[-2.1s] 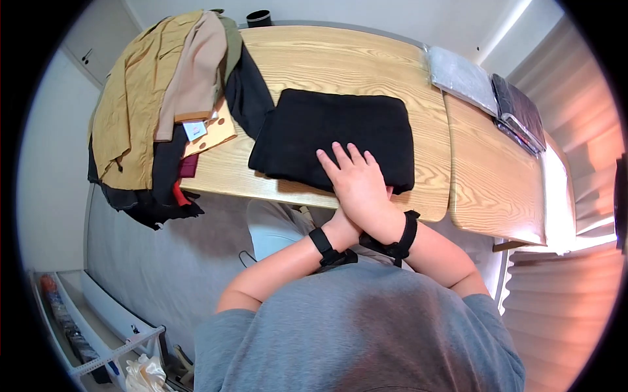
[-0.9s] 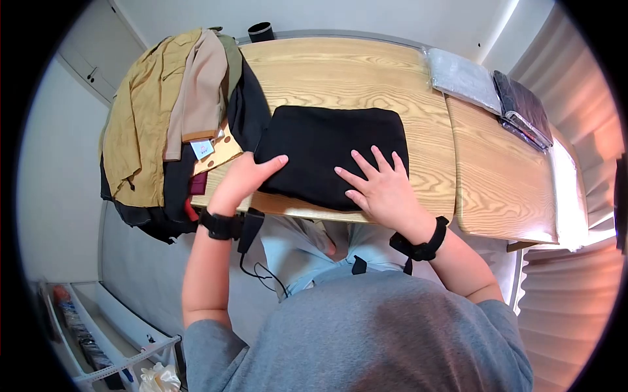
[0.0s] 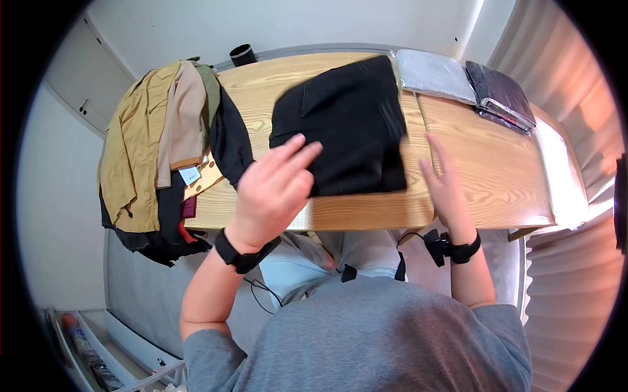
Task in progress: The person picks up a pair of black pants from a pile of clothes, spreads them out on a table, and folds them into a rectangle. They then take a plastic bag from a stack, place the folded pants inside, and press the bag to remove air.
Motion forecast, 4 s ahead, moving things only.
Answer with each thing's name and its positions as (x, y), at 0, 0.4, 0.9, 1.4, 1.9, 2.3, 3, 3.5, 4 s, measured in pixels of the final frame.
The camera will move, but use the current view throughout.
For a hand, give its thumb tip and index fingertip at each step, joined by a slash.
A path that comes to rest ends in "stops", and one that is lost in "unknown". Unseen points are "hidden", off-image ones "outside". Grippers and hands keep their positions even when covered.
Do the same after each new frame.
black pants: (343, 129) (337, 163) (332, 164) (341, 160) (355, 158) (355, 157) (351, 157) (349, 158) (344, 167)
clear plastic bag: (561, 171) (561, 171) (561, 171) (561, 171) (564, 173) (564, 173) (565, 174) (573, 172) (533, 128)
left hand: (303, 183)/(300, 180) (306, 220)/(308, 210) (304, 190)/(287, 173) (308, 195)/(287, 176) (326, 194)/(301, 173) (322, 195)/(297, 170) unknown
right hand: (421, 161)/(427, 135) (392, 183)/(396, 154) (344, 226)/(357, 179) (521, 168)/(521, 163) (560, 191)/(559, 191) (560, 192)/(558, 192) (554, 187)/(554, 192) (576, 185)/(574, 188) (517, 114)/(512, 113)

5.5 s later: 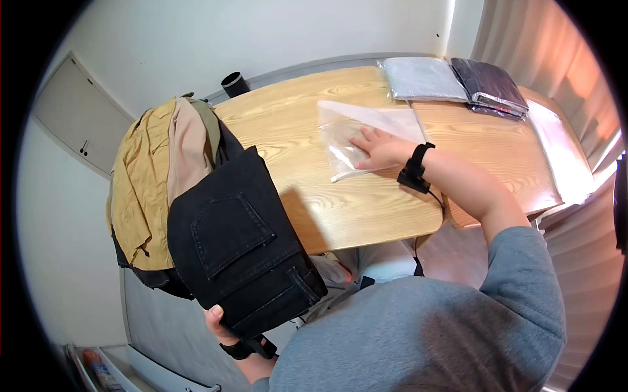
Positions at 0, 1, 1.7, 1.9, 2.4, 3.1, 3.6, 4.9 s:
black pants: (241, 243) (248, 259) (369, 142) (379, 185) (380, 145) (349, 168) (455, 176) (384, 192)
clear plastic bag: (371, 137) (354, 175) (392, 209) (392, 209) (392, 209) (365, 177) (351, 163) (352, 139)
left hand: (214, 306)/(213, 271) (217, 317)/(218, 280) (334, 200)/(338, 184) (360, 224)/(364, 212) (330, 194)/(321, 163) (395, 216)/(385, 192) (381, 229)/(374, 199) (255, 226)/(250, 214)
right hand: (359, 163)/(354, 135) (343, 148)/(337, 135) (445, 156)/(425, 162) (442, 158)/(424, 165) (462, 142)/(435, 129) (413, 174)/(410, 144) (501, 160)/(494, 150) (419, 225)/(409, 194)

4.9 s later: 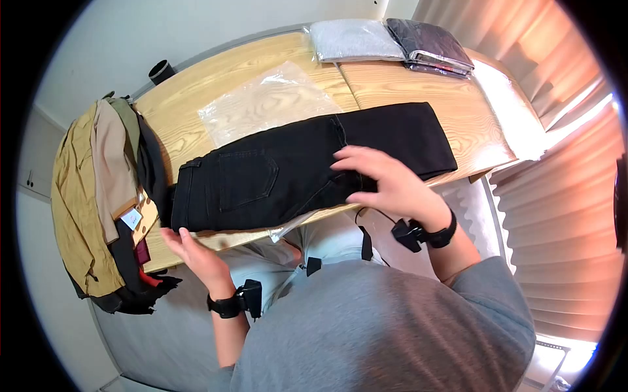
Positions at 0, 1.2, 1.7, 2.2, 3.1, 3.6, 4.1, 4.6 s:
black pants: (309, 165) (362, 155) (372, 150) (358, 154) (354, 155) (351, 154) (354, 152) (340, 154)
left hand: (179, 227)/(173, 214) (319, 189)/(335, 170) (317, 188)/(336, 168) stops
right hand: (355, 198)/(339, 164) (498, 134)/(493, 130) (478, 139)/(477, 130) (470, 158)/(446, 132) (456, 136)/(463, 123) (465, 145)/(470, 144) (444, 141)/(443, 132) (421, 145)/(430, 128)

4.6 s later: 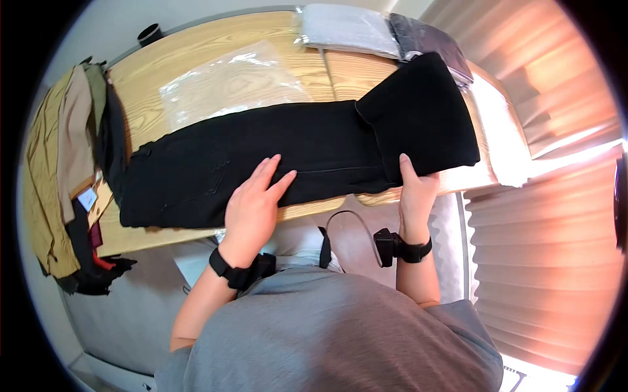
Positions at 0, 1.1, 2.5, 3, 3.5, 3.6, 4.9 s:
black pants: (302, 155) (216, 169) (312, 139) (303, 143) (251, 158) (205, 199) (362, 168)
left hand: (267, 194)/(290, 170) (226, 204)/(227, 197) (312, 199)/(329, 154) (308, 209)/(338, 176) (221, 195)/(149, 97) (186, 215)/(110, 88) (237, 192)/(231, 166)
right hand: (398, 157)/(412, 139) (272, 209)/(246, 171) (287, 222)/(285, 201) (343, 158)/(350, 143) (319, 192)/(325, 152) (290, 225)/(276, 185) (425, 196)/(409, 165)

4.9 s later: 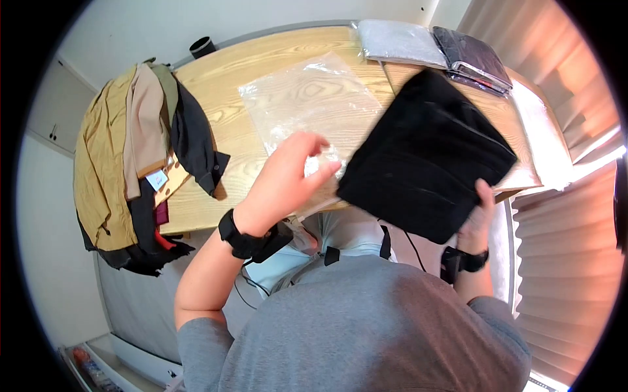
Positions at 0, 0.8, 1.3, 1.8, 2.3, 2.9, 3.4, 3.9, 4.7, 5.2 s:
black pants: (427, 159) (425, 190) (379, 208) (378, 204) (374, 199) (368, 202) (364, 195) (362, 187) (351, 181) (337, 171)
clear plastic bag: (314, 120) (322, 124) (332, 109) (321, 110) (296, 115) (293, 118) (296, 122) (294, 124) (293, 120) (275, 116)
left hand: (331, 167)/(325, 147) (315, 176)/(335, 160) (312, 170)/(340, 130) (306, 175)/(335, 140) (313, 155)/(333, 136) (315, 165)/(354, 136) (283, 195)/(292, 166) (300, 198)/(310, 182) (290, 197)/(291, 170) (275, 187)/(285, 160)
right hand: (478, 180)/(464, 157) (481, 196)/(459, 178) (415, 188)/(400, 175) (400, 168)/(383, 174) (385, 166)/(370, 159) (367, 159)/(361, 168) (374, 144)/(365, 156) (372, 136)/(364, 149) (406, 182)/(401, 182) (389, 159)/(378, 159)

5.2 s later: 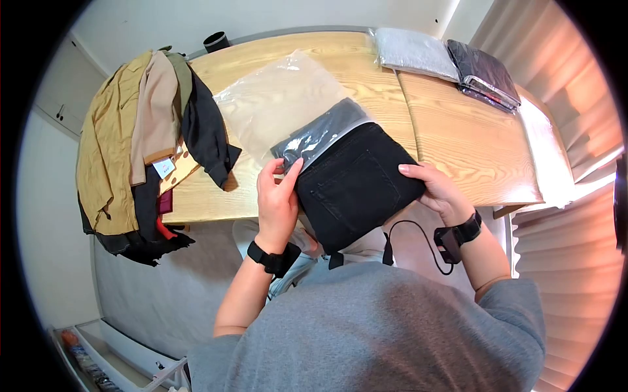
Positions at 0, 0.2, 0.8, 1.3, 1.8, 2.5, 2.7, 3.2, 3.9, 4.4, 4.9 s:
black pants: (348, 172) (341, 165) (322, 148) (306, 144) (303, 151) (289, 129) (294, 126) (289, 131) (288, 121) (283, 108) (282, 107)
clear plastic bag: (292, 113) (283, 112) (273, 107) (263, 108) (270, 108) (269, 103) (274, 100) (269, 108) (264, 102) (266, 94) (272, 96)
left hand: (286, 183)/(299, 158) (284, 189)/(297, 165) (278, 188)/(276, 168) (315, 246)/(319, 233) (355, 191)/(345, 173) (352, 192)/(325, 162) (353, 193)/(329, 163) (305, 213)/(304, 214) (256, 169)/(252, 170) (257, 172)/(253, 177) (268, 174)/(263, 178)
right hand: (401, 165)/(389, 164) (392, 149)/(382, 149) (374, 132)/(368, 128) (358, 128)/(349, 129) (351, 163)/(346, 156) (336, 133)/(332, 129) (338, 141)/(337, 134) (308, 167)/(282, 139) (297, 153)/(270, 133) (276, 130)/(259, 110) (322, 99)/(325, 83)

